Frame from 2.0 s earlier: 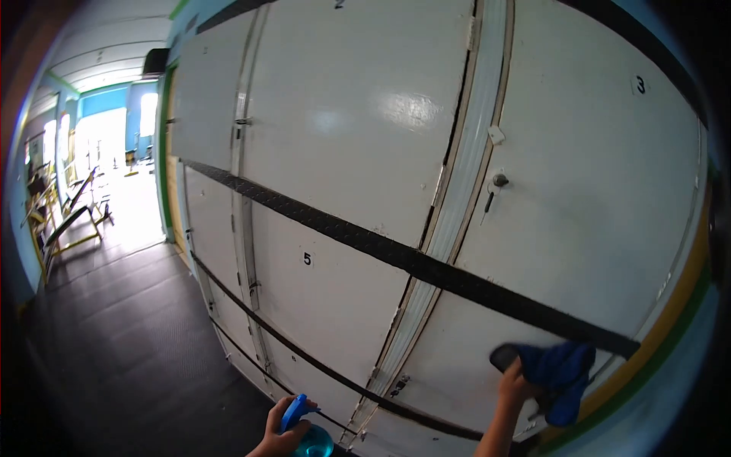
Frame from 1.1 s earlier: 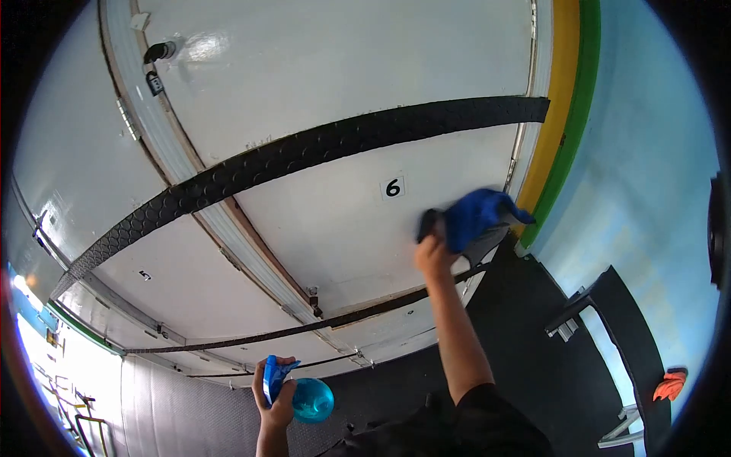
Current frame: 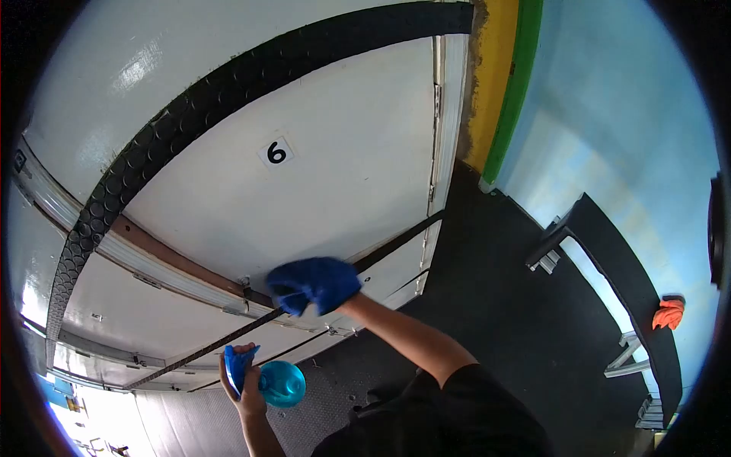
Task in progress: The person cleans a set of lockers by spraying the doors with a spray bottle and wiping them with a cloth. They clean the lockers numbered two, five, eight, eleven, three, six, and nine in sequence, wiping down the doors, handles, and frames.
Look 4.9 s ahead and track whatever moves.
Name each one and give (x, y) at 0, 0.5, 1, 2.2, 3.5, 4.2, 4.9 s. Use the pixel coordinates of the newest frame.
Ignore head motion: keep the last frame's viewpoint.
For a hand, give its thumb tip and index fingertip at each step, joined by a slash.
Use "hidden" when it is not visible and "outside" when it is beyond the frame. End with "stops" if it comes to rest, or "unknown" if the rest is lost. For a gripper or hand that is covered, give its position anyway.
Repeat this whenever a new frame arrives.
blue spray bottle: (271, 379) (270, 373) (259, 390) (263, 385) (213, 397) (225, 413) (320, 425)
blue and gray cloth: (313, 284) (414, 162) (240, 207) (304, 241) (155, 288) (284, 320) (414, 372)
left hand: (255, 375)/(233, 347) (257, 368)/(235, 346) (250, 386)/(229, 368) (256, 379)/(237, 358) (211, 390)/(201, 370) (219, 404)/(214, 384) (320, 410)/(331, 391)
right hand: (293, 296)/(280, 274) (390, 169)/(398, 142) (238, 232)/(203, 205) (298, 263)/(264, 260) (148, 291)/(151, 240) (257, 335)/(263, 314) (445, 383)/(434, 360)

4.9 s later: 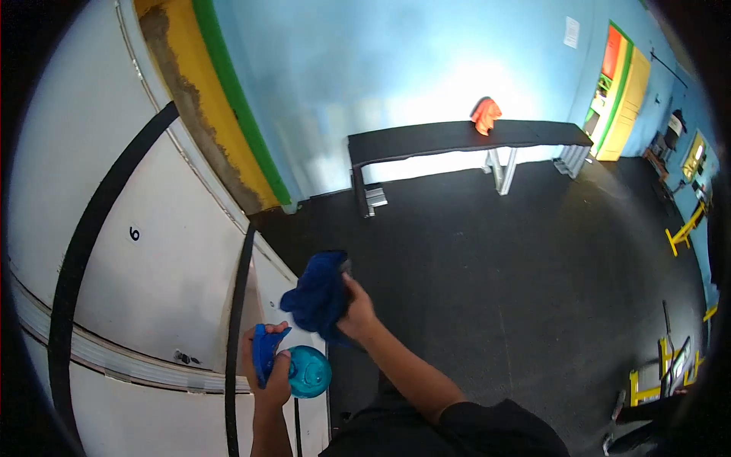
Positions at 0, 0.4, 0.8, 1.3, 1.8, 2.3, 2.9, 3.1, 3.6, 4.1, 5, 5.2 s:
blue spray bottle: (297, 366) (251, 270) (243, 236) (254, 278) (296, 314) (291, 387) (275, 393) (285, 392) (284, 391) (278, 396) (277, 372) (277, 373)
blue and gray cloth: (319, 296) (279, 237) (247, 222) (191, 136) (245, 229) (322, 314) (347, 347) (358, 353) (356, 355) (280, 357) (291, 308) (289, 295)
left hand: (282, 355)/(264, 327) (243, 264)/(227, 245) (235, 235)/(221, 221) (247, 277)/(232, 267) (293, 312)/(279, 300) (285, 380)/(262, 361) (262, 380)/(250, 362) (271, 378)/(258, 362) (275, 381)/(262, 363) (271, 392)/(256, 375) (276, 372)/(257, 361) (274, 372)/(262, 362)
right hand: (339, 278)/(319, 278) (290, 225)/(281, 232) (234, 226)/(233, 210) (173, 143)/(173, 119) (246, 231)/(244, 225) (332, 296)/(324, 299) (360, 334)/(349, 341) (372, 341)/(362, 344) (370, 345)/(360, 348) (268, 372)/(262, 359) (290, 300)/(293, 293) (283, 288)/(286, 280)

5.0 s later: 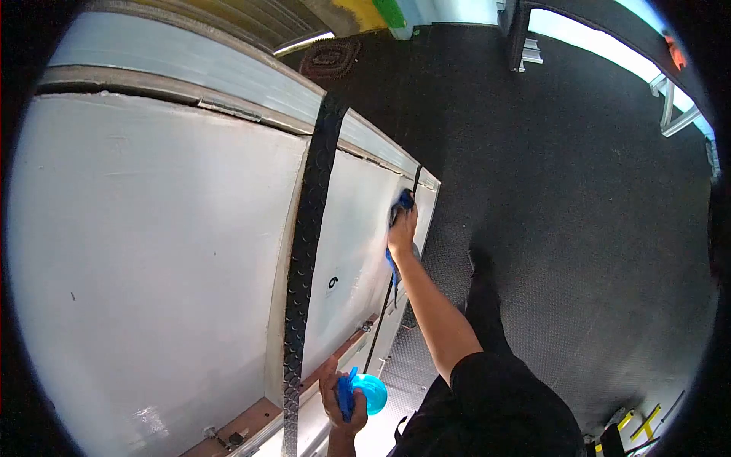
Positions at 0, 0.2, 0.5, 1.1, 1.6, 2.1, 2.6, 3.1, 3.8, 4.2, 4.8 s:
blue spray bottle: (362, 393) (362, 397) (363, 397) (358, 408) (378, 432) (438, 420) (459, 384) (449, 364) (446, 304) (446, 366) (445, 368)
blue and gray cloth: (400, 219) (402, 211) (385, 215) (415, 280) (506, 394) (519, 318) (559, 297) (497, 319) (473, 230) (370, 251) (327, 317)
left hand: (360, 391)/(333, 366) (358, 391)/(341, 373) (360, 391)/(346, 373) (356, 399)/(338, 380) (380, 420)/(354, 410) (434, 414)/(400, 414) (452, 383)/(435, 380) (441, 360)/(428, 360) (431, 299)/(414, 297) (439, 364)/(424, 363) (435, 369)/(422, 369)
right hand: (399, 208)/(406, 191) (394, 197)/(400, 178) (336, 214)/(361, 164) (441, 277)/(422, 269) (568, 383)/(529, 348) (537, 262)/(492, 287) (521, 309)/(511, 307) (493, 311)/(496, 301) (443, 245)/(428, 231) (342, 287)/(333, 245) (330, 336)/(297, 333)

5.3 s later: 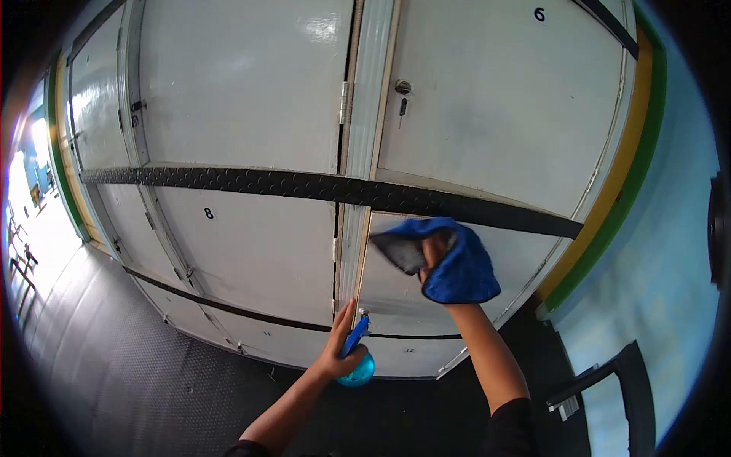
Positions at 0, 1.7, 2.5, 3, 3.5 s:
blue and gray cloth: (443, 258) (415, 298) (443, 315) (369, 343) (501, 322)
right hand: (420, 264)/(422, 231) (394, 305)/(385, 274) (441, 307)/(425, 300) (336, 336)/(342, 321) (478, 318)/(496, 316)

